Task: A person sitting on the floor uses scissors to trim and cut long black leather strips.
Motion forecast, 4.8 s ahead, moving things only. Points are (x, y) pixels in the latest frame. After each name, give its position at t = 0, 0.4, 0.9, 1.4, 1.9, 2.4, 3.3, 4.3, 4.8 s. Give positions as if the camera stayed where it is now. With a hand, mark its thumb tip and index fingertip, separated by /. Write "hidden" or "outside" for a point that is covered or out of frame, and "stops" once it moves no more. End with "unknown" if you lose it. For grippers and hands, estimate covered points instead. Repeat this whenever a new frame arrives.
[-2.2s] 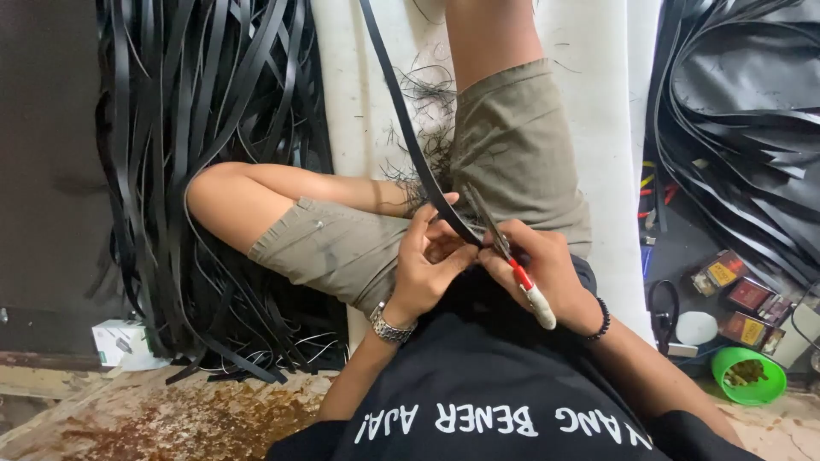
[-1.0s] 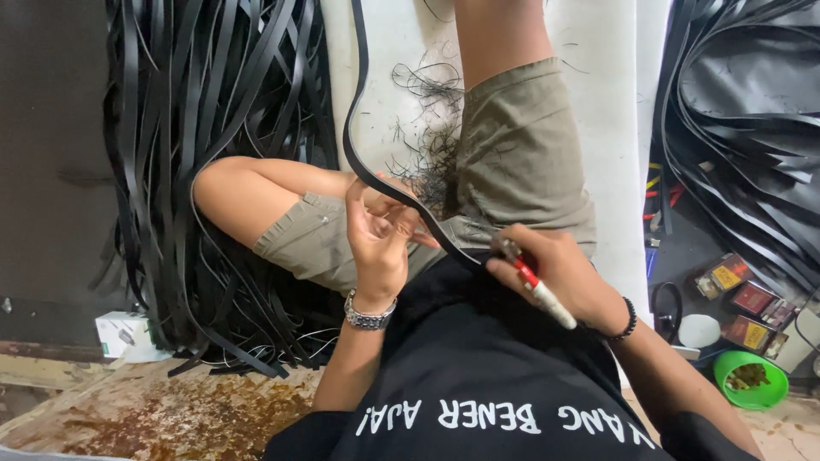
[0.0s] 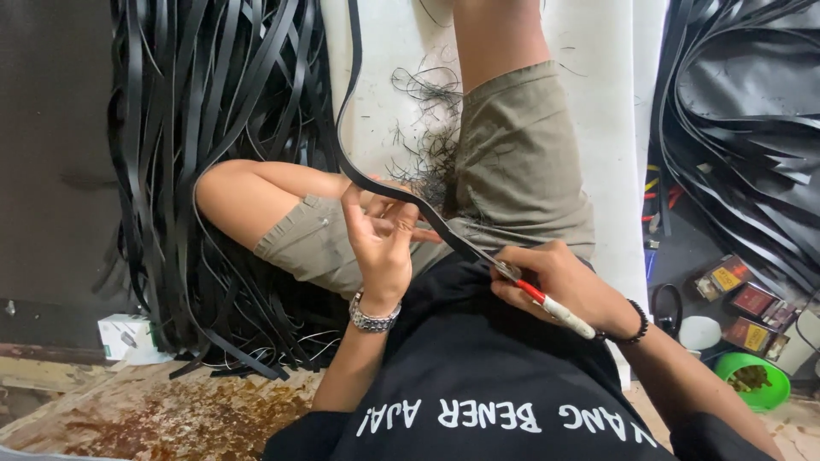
red and white handled scissors: (519, 283) (505, 273) (502, 270) (501, 268) (501, 267) (504, 267) (511, 264) (522, 261) (521, 274)
long black leather strip: (342, 151) (350, 149) (343, 149) (362, 149) (369, 154) (375, 158) (404, 165) (427, 165) (385, 170)
left hand: (407, 204)/(367, 170) (420, 212)/(383, 178) (410, 209)/(376, 180) (431, 219)/(394, 188) (436, 222)/(401, 190) (442, 225)/(409, 193) (461, 233)/(435, 194) (455, 220)/(445, 185) (431, 209)/(406, 178)
right hand: (493, 285)/(501, 286) (481, 275)/(492, 260) (482, 278)/(485, 257) (489, 271)/(497, 257) (488, 275)/(500, 259) (499, 272)/(507, 262) (508, 258)/(515, 252) (494, 262)/(511, 267) (504, 277)/(508, 262)

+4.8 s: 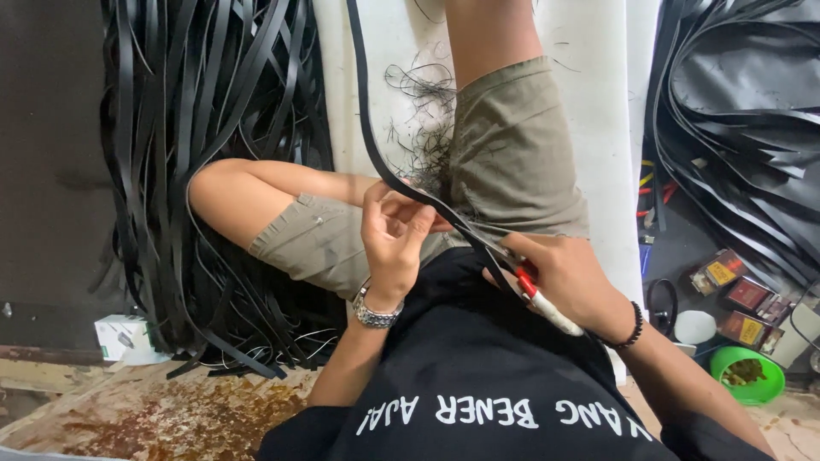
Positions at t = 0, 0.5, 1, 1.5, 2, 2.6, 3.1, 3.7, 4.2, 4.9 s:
red and white handled scissors: (519, 273) (505, 265) (506, 259) (509, 261) (527, 266) (548, 263) (505, 259) (507, 261) (505, 260) (506, 252)
long black leather strip: (382, 169) (398, 176) (418, 183) (419, 184) (436, 184) (403, 193) (416, 196) (413, 197) (417, 201) (426, 196)
left hand: (429, 207)/(404, 176) (445, 222)/(424, 196) (461, 235)/(440, 202) (465, 236)/(444, 204) (453, 218)/(446, 191) (419, 205)/(395, 178) (442, 220)/(418, 195) (440, 217)/(419, 200) (442, 221)/(419, 195) (465, 233)/(442, 206)
right hand: (503, 276)/(506, 260) (501, 261)/(513, 261) (503, 252)/(510, 251) (511, 253)/(514, 254) (502, 264)/(513, 268) (520, 265)/(542, 262) (491, 260)/(515, 255) (497, 259)/(512, 254) (501, 255)/(513, 251) (504, 248)/(512, 247)

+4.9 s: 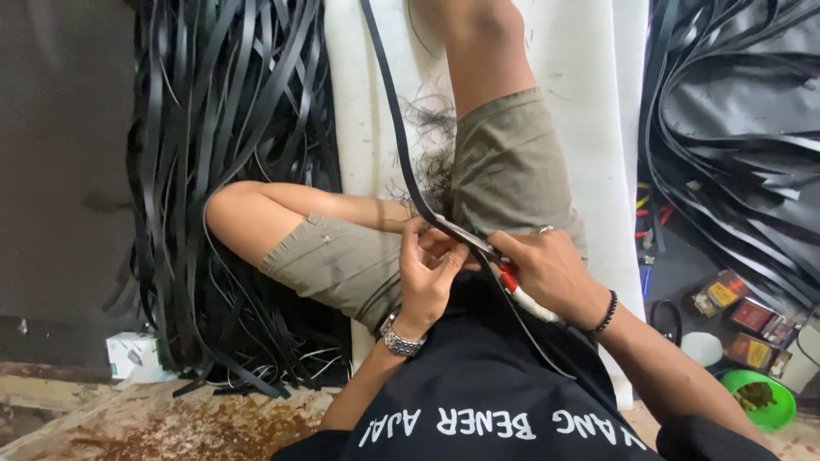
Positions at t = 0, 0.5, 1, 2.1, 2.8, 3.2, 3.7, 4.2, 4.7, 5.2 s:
red and white handled scissors: (501, 266) (525, 255) (550, 254) (514, 271) (538, 271) (510, 273) (505, 274) (521, 269) (530, 272) (507, 278)
long black leather strip: (424, 211) (435, 185) (423, 198) (441, 201) (438, 206) (435, 210) (440, 217) (444, 218) (434, 220) (447, 227)
left hand: (462, 248)/(439, 221) (467, 240)/(448, 211) (441, 222)/(426, 191) (472, 247)/(452, 214) (446, 222)/(435, 190) (455, 237)/(434, 207) (462, 248)/(445, 221) (465, 246)/(446, 214) (431, 223)/(411, 189) (454, 237)/(432, 205)
right hand: (499, 262)/(507, 261) (500, 256)/(511, 260) (522, 256)/(522, 266) (506, 266)/(517, 267) (499, 269)/(516, 292) (502, 275)/(499, 255) (496, 271)/(509, 267) (489, 259)/(510, 283) (505, 260)/(517, 253) (498, 270)/(511, 266)

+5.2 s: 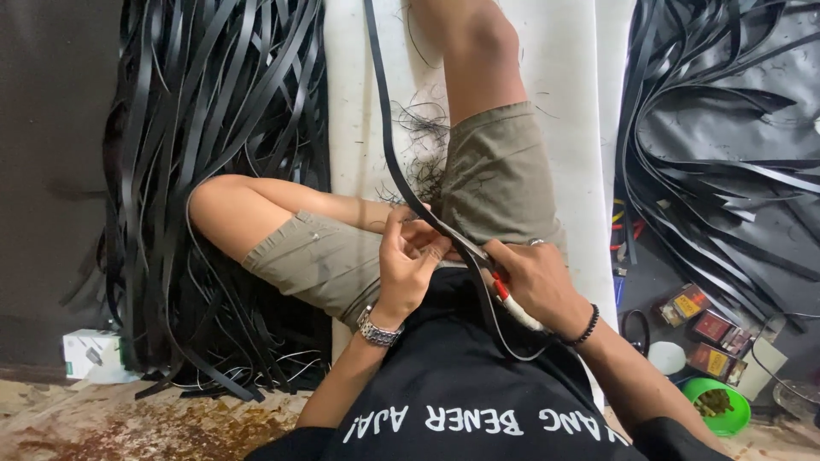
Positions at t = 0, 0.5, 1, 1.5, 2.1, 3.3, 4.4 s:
long black leather strip: (441, 228) (446, 233) (454, 238) (458, 242) (460, 248) (462, 254) (467, 259)
left hand: (447, 238)/(426, 205) (455, 248)/(436, 219) (449, 232)/(443, 209) (444, 233)/(423, 205) (446, 240)/(425, 210) (438, 232)/(433, 206) (449, 246)/(433, 213)
right hand: (487, 273)/(501, 269) (485, 265)/(494, 264) (486, 282)/(497, 280) (489, 278)/(501, 267) (485, 272)/(499, 274) (474, 276)/(486, 278) (481, 263)/(490, 259)

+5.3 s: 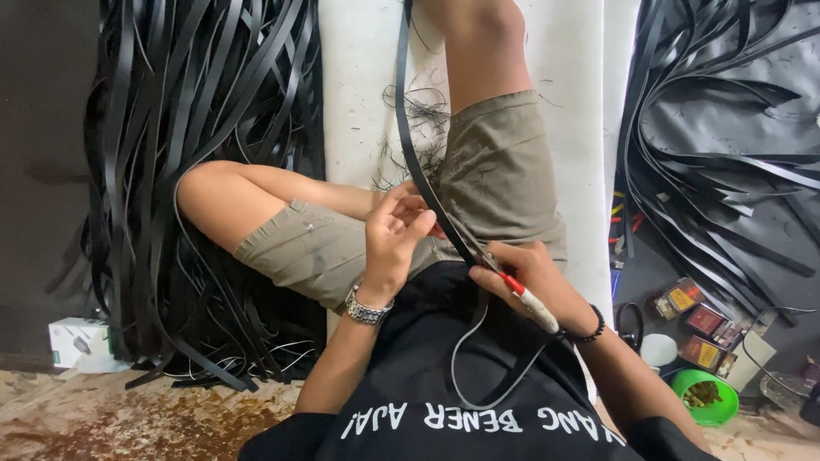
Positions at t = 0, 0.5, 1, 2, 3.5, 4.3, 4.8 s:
red and white handled scissors: (506, 279) (495, 271) (489, 273) (513, 258) (485, 261) (493, 269) (508, 263)
long black leather strip: (466, 256) (477, 272) (477, 278) (482, 266) (453, 233) (461, 247) (467, 251)
left hand: (432, 215)/(422, 182) (434, 222)/(416, 191) (432, 229)/(412, 193) (458, 247)/(433, 203) (448, 232)/(424, 197) (445, 236)/(425, 199) (396, 189)/(378, 158)
right hand: (476, 273)/(494, 280) (479, 268)/(503, 264) (485, 270)/(496, 265) (478, 242)/(495, 254) (476, 255)/(486, 248) (461, 259)/(476, 260) (478, 261)/(491, 264)

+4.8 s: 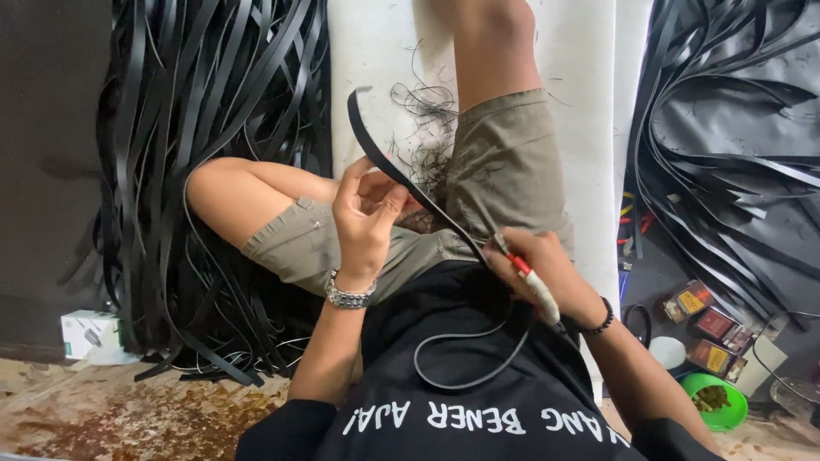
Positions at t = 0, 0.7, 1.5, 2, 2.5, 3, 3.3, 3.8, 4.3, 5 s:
red and white handled scissors: (515, 261) (489, 263) (503, 263) (504, 283) (522, 290) (528, 288) (526, 287) (527, 268) outside (344, 94)
long black leather strip: (474, 248) (457, 240) (461, 233) (437, 223) (438, 224) (428, 221) (427, 231) (430, 192) (229, 166) hidden
left hand: (403, 186)/(386, 155) (435, 216)/(416, 195) (451, 239)/(431, 206) (399, 187)/(385, 159) (365, 166)/(359, 150) (336, 159)/(315, 126) (349, 165)/(337, 136) (317, 153)/(319, 146) outside (103, 354)/(56, 371)
right hand: (484, 258)/(498, 262) (480, 253)/(489, 253) (470, 250)/(485, 253) (482, 275)/(488, 275) (509, 292)/(525, 286) (521, 296)/(539, 287) (520, 295)/(537, 287) (509, 272)/(521, 262) outside (344, 98)/(353, 81)

